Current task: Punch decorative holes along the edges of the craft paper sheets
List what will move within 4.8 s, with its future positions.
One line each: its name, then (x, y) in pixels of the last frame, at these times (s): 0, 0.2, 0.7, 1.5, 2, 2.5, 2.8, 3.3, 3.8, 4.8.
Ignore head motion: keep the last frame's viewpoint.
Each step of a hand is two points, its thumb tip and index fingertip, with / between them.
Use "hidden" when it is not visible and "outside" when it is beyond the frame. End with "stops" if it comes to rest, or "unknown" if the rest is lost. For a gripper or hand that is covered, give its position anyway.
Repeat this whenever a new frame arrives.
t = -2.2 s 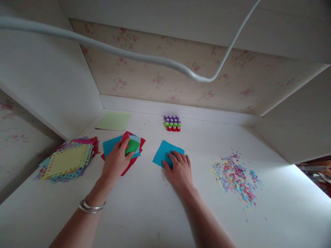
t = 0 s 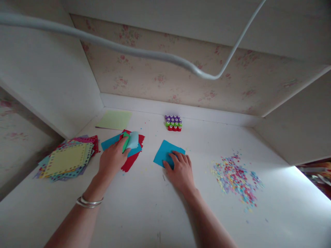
left hand: (129, 148)/(126, 138) (127, 146)/(126, 137) (122, 148)/(129, 140) (121, 151)/(131, 144) (134, 150)/(131, 144) (128, 148)/(129, 138) (122, 149)/(131, 133) (132, 152)/(134, 139) (132, 150)/(132, 139) (138, 158)/(139, 144)

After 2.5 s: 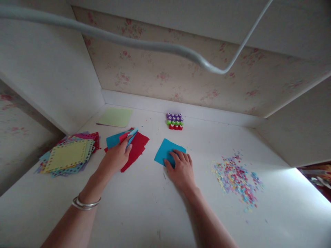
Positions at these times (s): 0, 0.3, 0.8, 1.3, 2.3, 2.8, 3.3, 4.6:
left hand: (129, 146)/(130, 136) (123, 146)/(132, 131) (132, 150)/(134, 137) (133, 148)/(133, 136) (139, 156)/(140, 142) (135, 149)/(139, 138) (138, 150)/(133, 133) (165, 131)/(176, 126)

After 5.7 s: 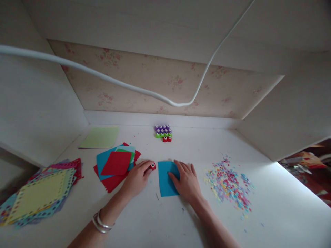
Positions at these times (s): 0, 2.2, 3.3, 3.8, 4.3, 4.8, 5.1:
blue square paper sheet: (171, 178) (172, 174) (171, 178) (169, 182) (169, 186) (168, 184) (169, 183)
right hand: (171, 172)/(173, 161) (176, 173)/(169, 168) (171, 169)/(167, 166) (166, 177)/(161, 172) (164, 180)/(160, 173) (164, 179)/(162, 166) (165, 178)/(162, 166)

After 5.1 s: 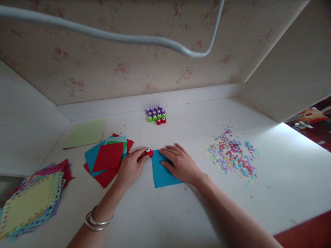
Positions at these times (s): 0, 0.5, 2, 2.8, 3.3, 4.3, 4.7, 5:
left hand: (148, 155)/(148, 148) (147, 153)/(146, 147) (150, 158)/(149, 151) (148, 158)/(150, 151) (148, 158)/(150, 151) (148, 158)/(149, 151) (148, 154)/(148, 150) (155, 150)/(154, 154)
right hand: (162, 163)/(158, 152) (164, 158)/(160, 154) (161, 167)/(157, 162) (161, 166)/(156, 161) (161, 167)/(157, 162) stops

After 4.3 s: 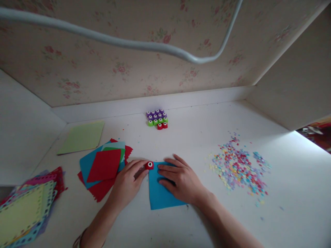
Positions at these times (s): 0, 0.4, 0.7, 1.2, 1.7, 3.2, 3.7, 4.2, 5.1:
blue square paper sheet: (166, 185) (167, 187) (168, 188) (169, 188) (168, 190) (165, 191) (165, 191) (165, 191) (163, 178)
small red craft punch: (149, 165) (150, 166) (151, 166) (151, 165) (148, 167) (142, 164) (147, 175) (158, 179) hidden
left hand: (147, 169)/(149, 161) (147, 166)/(147, 161) (154, 161)/(154, 164) (158, 161)/(150, 166) (155, 162)/(150, 165) (140, 172)/(140, 161) (143, 179)/(147, 168) (150, 184)/(151, 172) (159, 197)/(161, 180)

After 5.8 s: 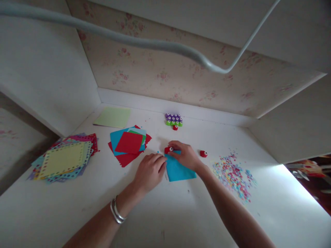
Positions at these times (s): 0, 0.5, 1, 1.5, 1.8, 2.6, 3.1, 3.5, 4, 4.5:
blue square paper sheet: (179, 165) (178, 166) (181, 167) (181, 168) (181, 168) (181, 170) (182, 172) stops
small red craft punch: (169, 150) (164, 159) (165, 158) (164, 157) (164, 158) (164, 158) (165, 158) (166, 159) (166, 160) (168, 160)
left hand: (165, 163)/(168, 161) (165, 162)/(167, 156) (163, 161)/(165, 155) (162, 160)/(164, 155) (162, 160)/(164, 155) (162, 161)/(165, 155) (163, 160)/(165, 154) (163, 161)/(166, 155) (165, 163)/(167, 156) (166, 164)/(167, 158)
right hand: (169, 150)/(168, 144) (178, 161)/(179, 150) (182, 162)/(182, 152) (183, 163)/(181, 154) (183, 163)/(182, 154) (182, 164)/(181, 155) (181, 164)/(181, 156) (182, 164)/(181, 157) (178, 170)/(176, 161) (178, 169)/(175, 160)

